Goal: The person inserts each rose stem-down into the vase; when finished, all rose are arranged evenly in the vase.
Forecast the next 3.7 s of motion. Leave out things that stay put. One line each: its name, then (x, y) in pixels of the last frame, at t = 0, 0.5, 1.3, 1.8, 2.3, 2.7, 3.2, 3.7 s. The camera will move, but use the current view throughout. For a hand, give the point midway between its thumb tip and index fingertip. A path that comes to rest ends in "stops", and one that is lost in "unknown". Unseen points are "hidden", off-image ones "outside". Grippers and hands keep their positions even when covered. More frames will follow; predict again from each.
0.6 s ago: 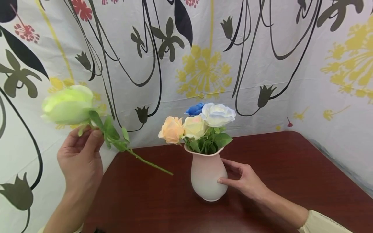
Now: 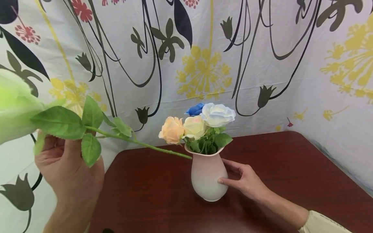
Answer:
light green rose: (58, 121) (84, 120) (113, 121) (158, 126) (188, 136) (208, 140) (215, 138) (215, 138)
left hand: (78, 117) (108, 119) (136, 121) (169, 129) (193, 138) (207, 145) (209, 147) (209, 147)

